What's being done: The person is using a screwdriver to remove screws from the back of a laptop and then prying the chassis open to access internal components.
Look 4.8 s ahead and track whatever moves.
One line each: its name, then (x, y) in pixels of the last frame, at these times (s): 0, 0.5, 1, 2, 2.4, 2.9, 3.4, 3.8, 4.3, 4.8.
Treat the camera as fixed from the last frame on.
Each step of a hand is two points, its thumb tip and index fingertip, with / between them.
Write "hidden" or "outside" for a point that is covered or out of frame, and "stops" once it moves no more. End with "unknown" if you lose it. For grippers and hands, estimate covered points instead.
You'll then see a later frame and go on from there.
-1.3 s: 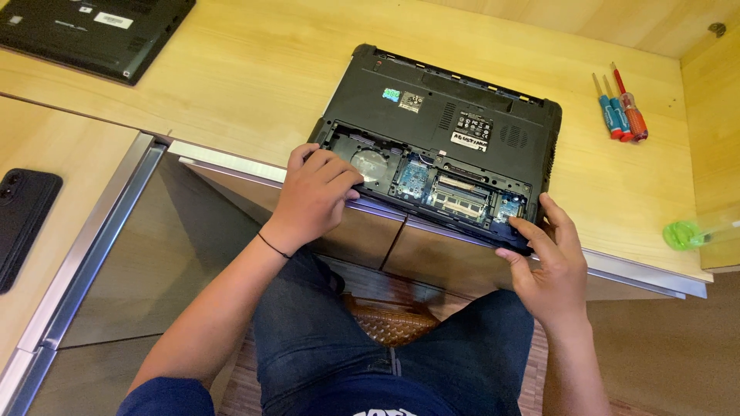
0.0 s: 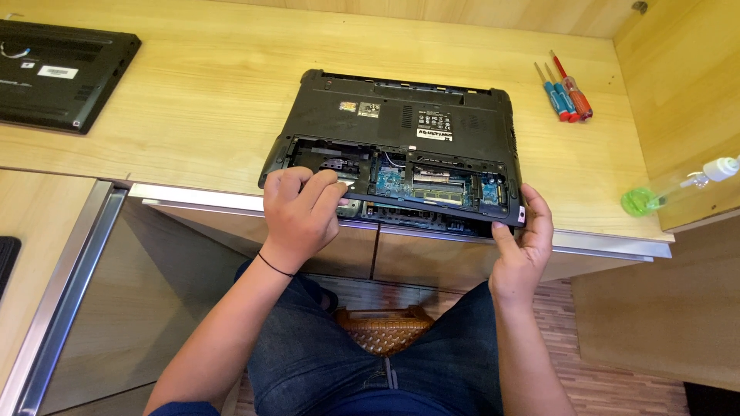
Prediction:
black laptop bottom case: (397, 147) (401, 145) (413, 135) (455, 121) (544, 137) (602, 160) (593, 172) (575, 168) (557, 170) (562, 152)
left hand: (341, 189)/(341, 192) (344, 183)/(349, 191) (364, 186)/(362, 191) (422, 182)/(412, 176) (516, 163)/(507, 171) (588, 176)/(585, 182) (611, 192)/(599, 193) (535, 183)/(546, 160) (516, 157)/(522, 149) (517, 143)/(527, 138)
right hand: (495, 222)/(528, 190) (495, 229)/(531, 184) (518, 227)/(528, 210) (551, 207)/(545, 195) (620, 200)/(625, 190) (644, 184)/(642, 173) (607, 169)/(602, 158) (599, 164)/(595, 155) (588, 163)/(585, 156) (595, 161)/(589, 149)

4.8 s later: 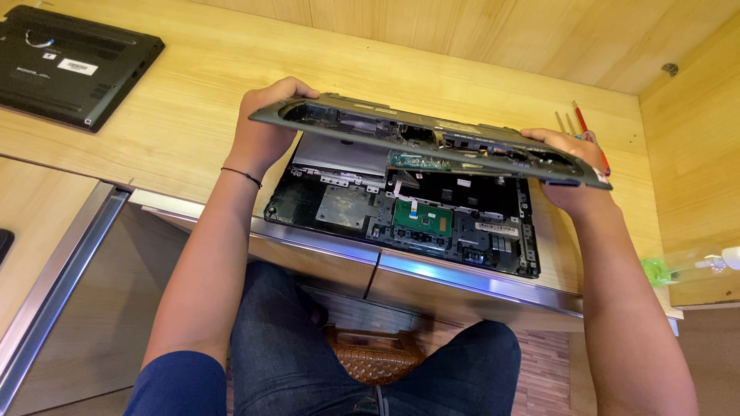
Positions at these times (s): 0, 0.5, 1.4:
black laptop bottom case: (425, 135) (431, 125) (414, 159)
left hand: (300, 110)/(315, 101) (292, 98)/(315, 97) (311, 123)/(317, 106)

